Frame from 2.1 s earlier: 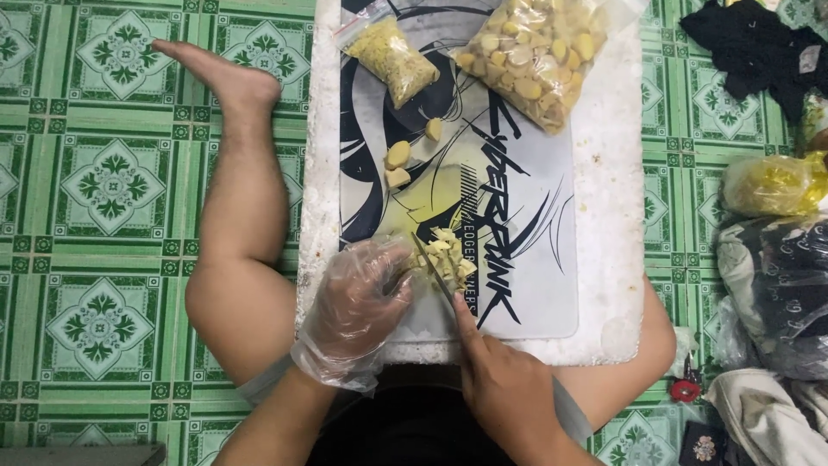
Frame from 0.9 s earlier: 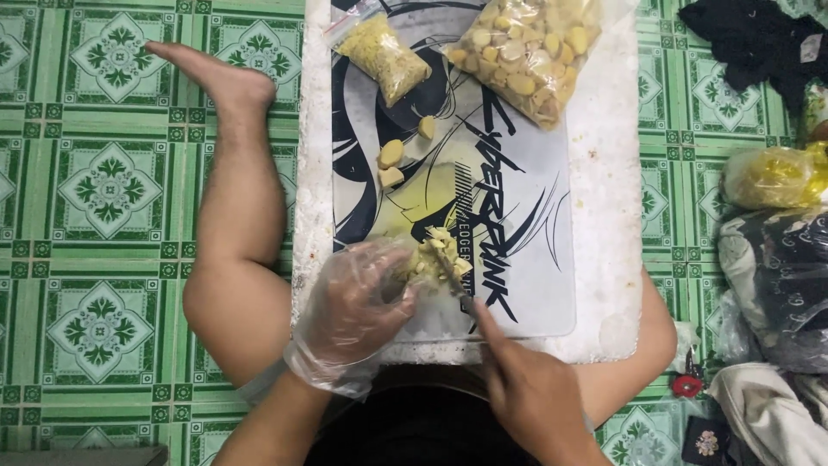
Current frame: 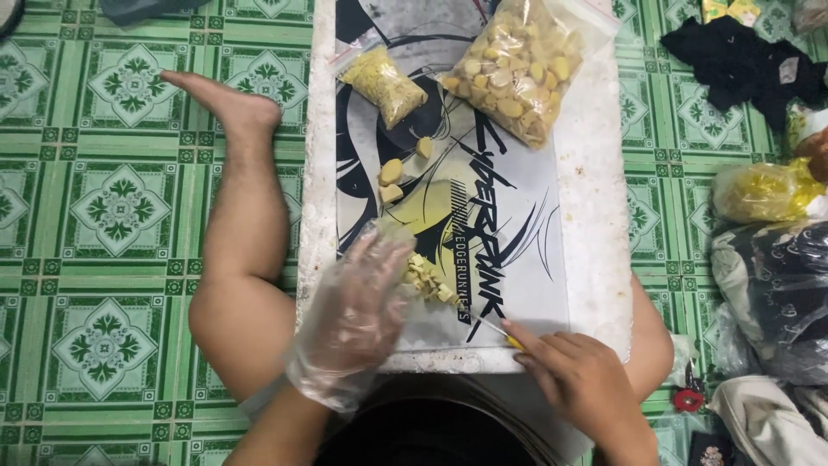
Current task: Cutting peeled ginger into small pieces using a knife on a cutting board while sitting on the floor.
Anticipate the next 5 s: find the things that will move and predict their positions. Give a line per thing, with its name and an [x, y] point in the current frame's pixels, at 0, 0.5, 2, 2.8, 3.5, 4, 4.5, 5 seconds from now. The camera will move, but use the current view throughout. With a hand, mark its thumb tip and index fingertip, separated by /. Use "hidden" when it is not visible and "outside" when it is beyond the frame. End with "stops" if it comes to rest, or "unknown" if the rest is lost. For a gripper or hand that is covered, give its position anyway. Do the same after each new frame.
knife with yellow handle: [492, 326] [489, 295] [504, 314] [496, 294] [464, 301] [509, 275] [496, 249] [490, 280]
pile of chopped ginger: [426, 278] [434, 280] hidden [431, 271] [432, 259] stops
left hand: [397, 285]/[401, 254] [423, 317]/[437, 268] [484, 310]/[482, 302] [384, 282]/[416, 261] [149, 91]/[180, 85] [150, 80]/[187, 80] [151, 83]/[188, 81] [150, 83]/[181, 79]
right hand: [527, 361]/[508, 320] [528, 307]/[508, 284] [546, 329]/[528, 306] [533, 313]/[520, 286] [492, 316]/[484, 292] [546, 275]/[526, 265] [520, 252]/[512, 236] [514, 320]/[515, 288]

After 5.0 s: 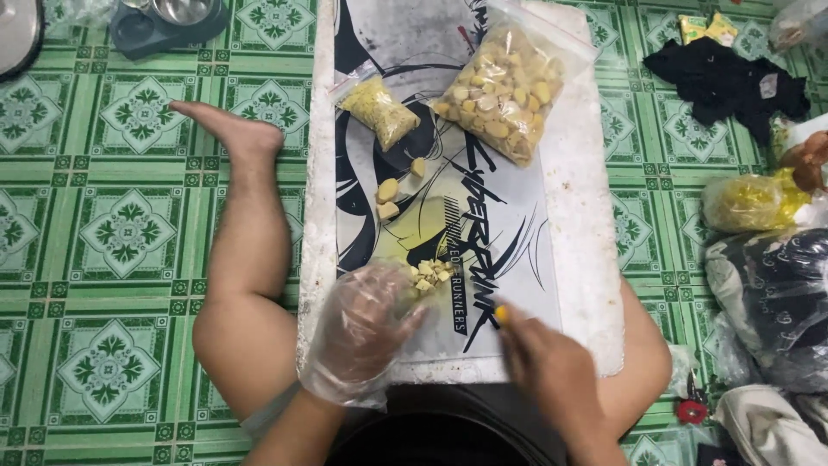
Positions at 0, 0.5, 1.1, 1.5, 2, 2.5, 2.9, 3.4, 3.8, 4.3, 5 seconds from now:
knife with yellow handle: [486, 298] [459, 317] [450, 323] [439, 320] [461, 317] [449, 302] [441, 292] [436, 291] [461, 321] [467, 309] [476, 340]
pile of chopped ginger: [430, 274] [427, 278] [424, 278] [422, 275] [429, 278] [429, 281] [425, 277] [423, 276] [430, 287] [426, 298] [433, 299]
right hand: [510, 337]/[510, 305] [479, 359]/[477, 312] [470, 370]/[470, 318] [455, 364]/[443, 311] [483, 368]/[479, 320] [471, 353]/[462, 299] [458, 343]/[453, 289] [454, 345]/[446, 289] [495, 378]/[476, 320] [497, 350]/[484, 308] [510, 368]/[490, 328]

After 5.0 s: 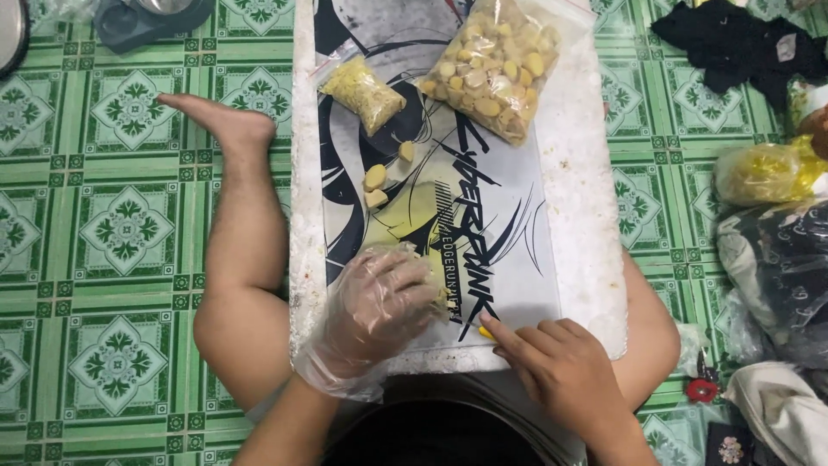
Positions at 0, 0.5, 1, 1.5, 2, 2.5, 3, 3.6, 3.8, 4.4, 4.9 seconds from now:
knife with yellow handle: [471, 325] [500, 327] [500, 309] [499, 284] [475, 302] [467, 312] [460, 316] [447, 315] [450, 317] [446, 308] [446, 309]
pile of chopped ginger: [428, 285] [434, 288] [430, 284] [421, 267] [417, 271] [419, 275] [419, 275] [420, 271] stops
right hand: [506, 352]/[485, 313] [541, 358]/[524, 320] [540, 325]/[521, 300] [533, 301]/[524, 277] [500, 337]/[496, 297] [493, 359]/[488, 310] [492, 367]/[484, 315] [468, 364]/[461, 310] stops

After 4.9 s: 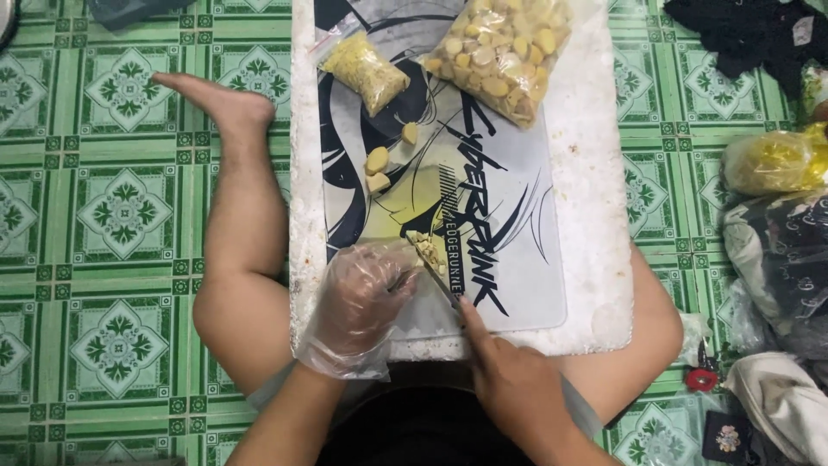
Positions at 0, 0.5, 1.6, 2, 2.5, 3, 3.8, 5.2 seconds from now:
knife with yellow handle: [452, 296] [452, 304] [447, 297] [449, 301] [444, 298] [493, 273] [469, 286] [506, 268]
pile of chopped ginger: [426, 254] [424, 258] [425, 257] [429, 259] [423, 257] [421, 256] [410, 275] [398, 295]
left hand: [149, 92]/[171, 84] [145, 94]/[168, 85] [148, 99]/[167, 90] [149, 95]/[168, 85] [408, 272]/[407, 264] [388, 285]/[393, 269] [401, 285]/[394, 256] [339, 314]/[378, 248]
right hand: [475, 354]/[467, 298] [478, 360]/[469, 303] [471, 353]/[463, 296] [470, 350]/[463, 297] [468, 355]/[456, 294] [519, 313]/[510, 269] [513, 315]/[478, 277] [543, 298]/[533, 268]

